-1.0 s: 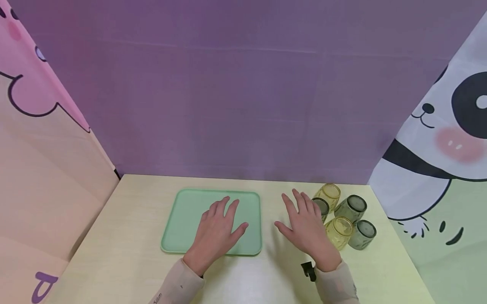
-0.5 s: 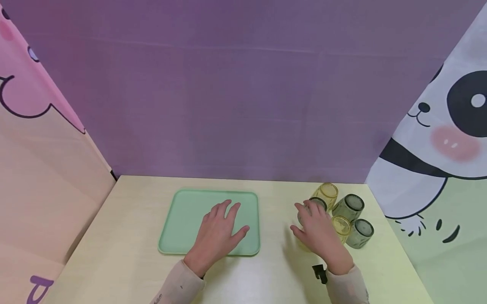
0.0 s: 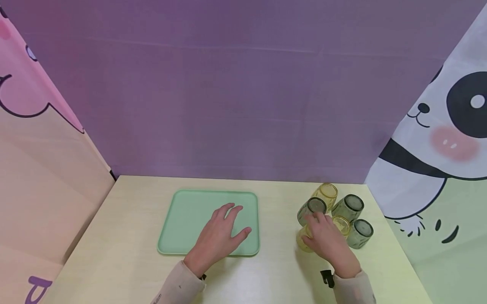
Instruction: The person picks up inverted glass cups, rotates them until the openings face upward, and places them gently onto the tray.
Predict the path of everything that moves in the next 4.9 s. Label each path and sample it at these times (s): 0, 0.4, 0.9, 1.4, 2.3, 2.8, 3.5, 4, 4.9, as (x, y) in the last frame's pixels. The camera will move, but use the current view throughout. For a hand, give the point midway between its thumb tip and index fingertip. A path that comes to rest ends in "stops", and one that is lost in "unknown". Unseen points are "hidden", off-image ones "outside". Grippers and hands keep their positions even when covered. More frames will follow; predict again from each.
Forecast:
small yellow glass cup: (307, 237) (307, 237) (304, 236) (295, 224) (281, 216) (277, 213) (269, 212) (267, 213) (261, 215)
right hand: (296, 224) (299, 226) (298, 227) (289, 219) (284, 212) (279, 213) (272, 212) (268, 213) (263, 215)

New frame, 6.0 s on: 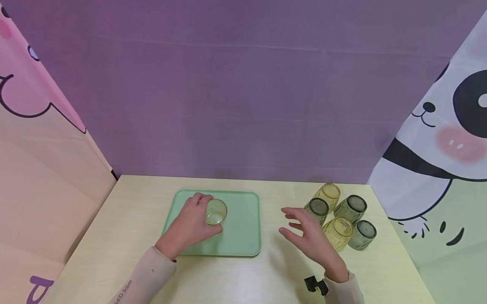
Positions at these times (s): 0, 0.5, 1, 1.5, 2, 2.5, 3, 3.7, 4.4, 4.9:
small yellow glass cup: (215, 213) (201, 202) (191, 198) (188, 196) (186, 194) (184, 191) stops
large yellow glass cup: (338, 234) (338, 234) (338, 234) (338, 234) (338, 234) (330, 233) (330, 234) (328, 236) (303, 231) (290, 226)
left hand: (209, 210) (195, 199) (186, 192) (183, 189) (181, 187) (179, 183) (179, 184) (185, 190) (196, 199) (210, 205)
right hand: (273, 218) (278, 217) (287, 213) (297, 214) (313, 216) (320, 221) (323, 221) (320, 223) (299, 222) (295, 216)

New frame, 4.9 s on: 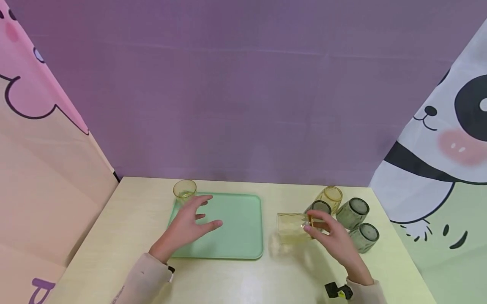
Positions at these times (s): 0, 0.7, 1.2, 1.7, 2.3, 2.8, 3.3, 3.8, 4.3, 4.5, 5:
large yellow glass cup: (296, 228) (281, 221) (275, 219) (272, 218) (271, 218) (268, 218) (254, 215) (239, 209) (226, 203) (223, 202) (216, 196)
left hand: (212, 208) (228, 212) (242, 214) (249, 215) (250, 215) (249, 214) (238, 211) (230, 207) (220, 198) (218, 196) (213, 191)
right hand: (297, 219) (286, 214) (281, 213) (278, 213) (276, 213) (274, 215) (277, 215) (280, 217) (287, 217) (287, 217) (294, 213)

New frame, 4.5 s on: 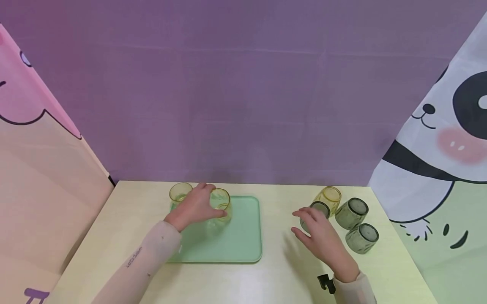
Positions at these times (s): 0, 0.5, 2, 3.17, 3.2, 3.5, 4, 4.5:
large yellow glass cup: (220, 205) (213, 199) (208, 198) stops
large gray glass cup: (316, 215) (316, 215) (313, 219) (312, 220) (312, 220) (311, 219) (302, 217) (292, 216)
left hand: (214, 199) (210, 194) (211, 195) (220, 230) (220, 230) (223, 229) (225, 225) (224, 222)
right hand: (286, 220) (293, 215) (301, 208) (303, 207) (302, 207) (303, 207) (298, 206) (294, 208)

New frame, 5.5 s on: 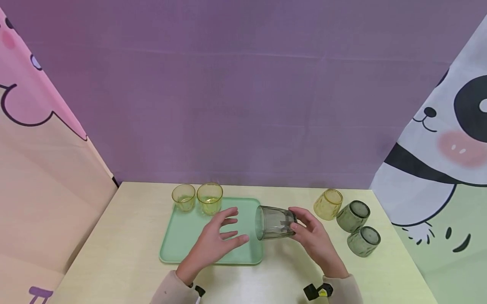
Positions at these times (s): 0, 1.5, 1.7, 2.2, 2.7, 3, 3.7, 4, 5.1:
large gray glass cup: (275, 222) (267, 223) (265, 223) (258, 216) (249, 212) (247, 211) (245, 208) (244, 206) (245, 201)
left hand: (237, 220) (248, 220) (247, 220) (243, 213) (242, 209) (240, 206) (239, 204) (239, 201) (241, 194)
right hand: (282, 216) (273, 217) (272, 217) (279, 214) (281, 217) (284, 220) (290, 224) (292, 224) (327, 221)

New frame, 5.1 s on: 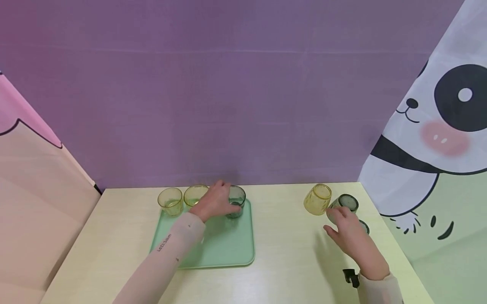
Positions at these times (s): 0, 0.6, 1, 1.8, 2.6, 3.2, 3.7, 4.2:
small gray glass cup: (361, 231) (361, 231) (351, 236) (350, 236) (345, 235) (323, 230) (305, 229) (290, 228)
left hand: (230, 195) (231, 194) (229, 202) (213, 235) (213, 236) (214, 234) (213, 232) (216, 230)
right hand: (317, 217) (332, 216) (338, 219) (340, 222) (336, 221) (316, 219) (303, 219) (291, 220)

